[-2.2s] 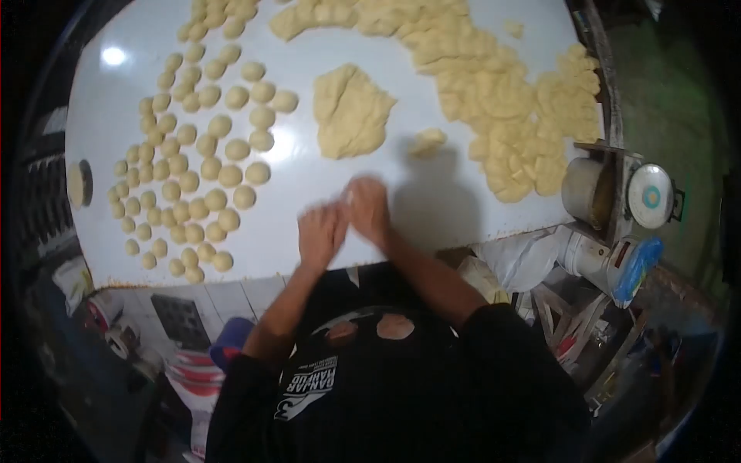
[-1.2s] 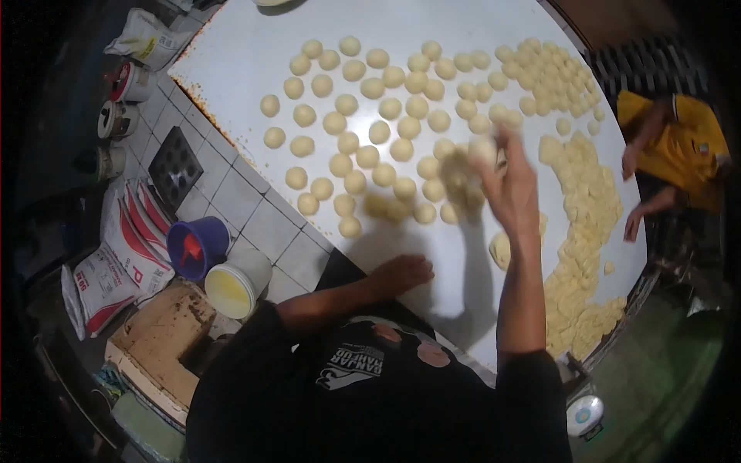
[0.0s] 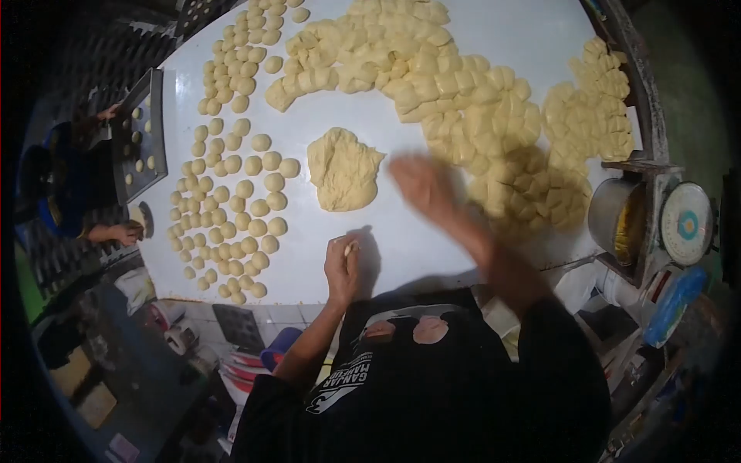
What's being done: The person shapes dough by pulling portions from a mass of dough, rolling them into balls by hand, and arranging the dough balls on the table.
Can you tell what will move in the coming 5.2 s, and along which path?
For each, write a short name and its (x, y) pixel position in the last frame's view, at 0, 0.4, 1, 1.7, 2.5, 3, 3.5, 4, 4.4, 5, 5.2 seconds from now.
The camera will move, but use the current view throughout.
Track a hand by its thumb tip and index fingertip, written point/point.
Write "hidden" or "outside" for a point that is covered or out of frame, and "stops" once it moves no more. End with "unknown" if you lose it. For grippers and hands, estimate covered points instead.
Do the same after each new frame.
small dough piece: (350, 249) (328, 284) hidden hidden hidden hidden hidden hidden hidden hidden hidden
left hand: (355, 248)/(354, 235) (337, 284)/(337, 266) (356, 272)/(350, 272) (334, 275)/(327, 267) (330, 283)/(325, 275) (331, 259)/(322, 259) (306, 268)/(299, 265) (297, 293)/(290, 285) (281, 321)/(275, 312) (304, 335)/(298, 327) (305, 318)/(299, 309)
right hand: (397, 178)/(389, 170) (394, 267)/(397, 260) (358, 262)/(369, 257) (376, 204)/(382, 202) (359, 278)/(364, 271) (343, 262)/(352, 259) (360, 260)/(365, 257) (220, 293)/(208, 277) (296, 285)/(289, 277) (320, 256)/(322, 250) (306, 274)/(299, 266)

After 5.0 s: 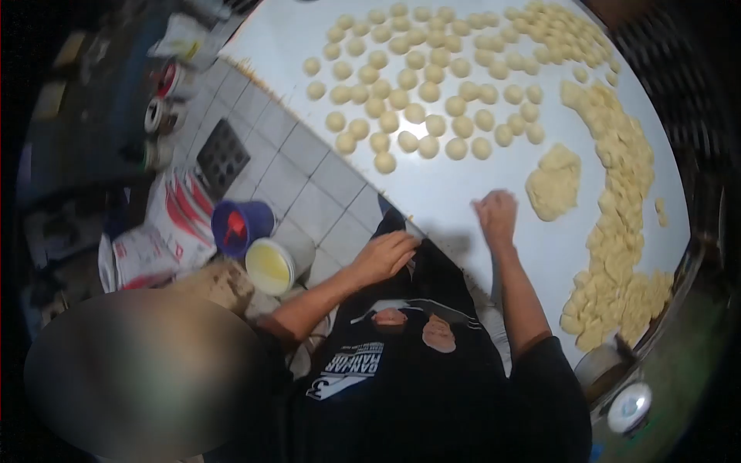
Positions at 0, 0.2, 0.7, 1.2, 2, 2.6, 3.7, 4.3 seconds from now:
cut dough chunk: hidden hidden hidden hidden (517, 236) (469, 260) (554, 276) (552, 271)
left hand: (412, 253)/(418, 242) (428, 240)/(436, 227) (429, 225)/(437, 212) (557, 184)/(561, 166) (520, 245)/(517, 229) (459, 256)/(481, 247) (540, 287)/(561, 276) (463, 249)/(467, 241)
right hand: (475, 205)/(484, 204) (463, 206)/(469, 195) (305, 126)/(310, 92) (539, 254)/(544, 250) (588, 243)/(588, 239) (469, 279)/(485, 265) (539, 340)/(545, 340) (501, 268)/(511, 266)

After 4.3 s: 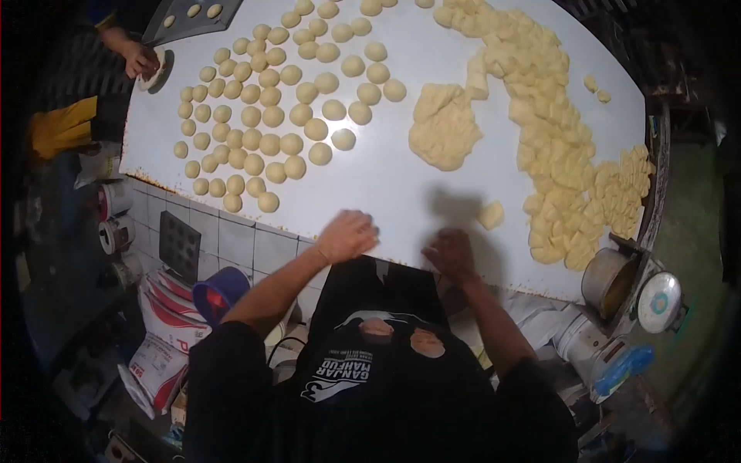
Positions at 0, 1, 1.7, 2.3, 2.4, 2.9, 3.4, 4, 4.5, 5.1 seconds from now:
round dough ball: hidden hidden hidden hidden hidden hidden (406, 196) hidden hidden (440, 223)
left hand: (375, 242)/(375, 233) (379, 223)/(384, 214) (358, 242)/(357, 229) (396, 230)/(393, 225) (379, 216)/(376, 210) (394, 214)/(394, 203) (387, 206)/(395, 178) (394, 176)/(401, 150) (398, 177)/(405, 149) (381, 211)/(382, 185)
right hand: (422, 243)/(434, 235) (477, 163)/(486, 156) (381, 241)/(393, 239) (401, 214)/(414, 215) (417, 219)/(428, 219) (419, 219)/(428, 205) (400, 127)/(416, 116) (446, 151)/(452, 144) (411, 206)/(421, 196) (436, 228)/(443, 205)

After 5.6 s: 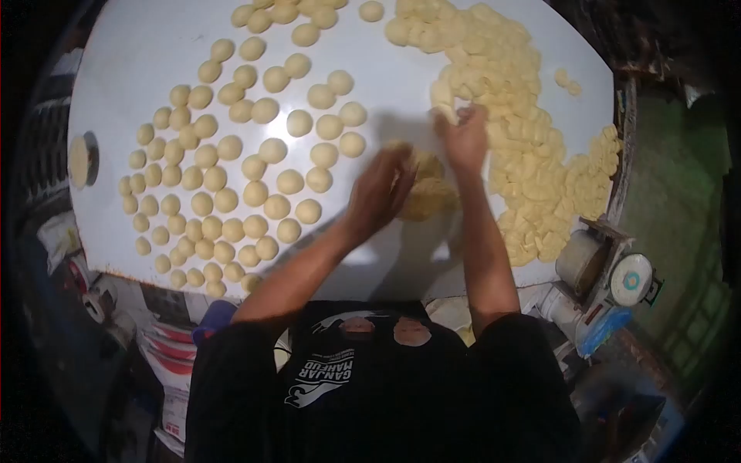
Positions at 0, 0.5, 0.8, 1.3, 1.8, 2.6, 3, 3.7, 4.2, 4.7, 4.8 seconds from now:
cut dough chunk: (465, 242) (465, 242) (465, 242) (465, 242) (465, 242) (465, 242) (465, 242) (465, 242) (464, 241) (463, 240) (437, 258)
short dough log: (442, 100) (417, 276) hidden hidden hidden hidden hidden hidden hidden hidden hidden
left hand: (410, 178)/(404, 150) (412, 171)/(402, 147) (367, 269)/(360, 262) (359, 302)/(354, 297) (363, 257)/(356, 249) (369, 270)/(363, 261) (376, 283)/(373, 279) (365, 281)/(363, 274) (333, 259)/(333, 241) (455, 251)/(447, 236) (443, 265)/(440, 254)
right hand: (445, 111)/(461, 116) (416, 290)/(426, 279) (382, 263)/(393, 250) (390, 280)/(400, 273) (419, 239)/(425, 231) (397, 260)/(406, 260) (382, 272)/(393, 272) (406, 286)/(414, 277) (379, 132)/(391, 112) (464, 252)/(475, 248) (431, 275)/(436, 265)

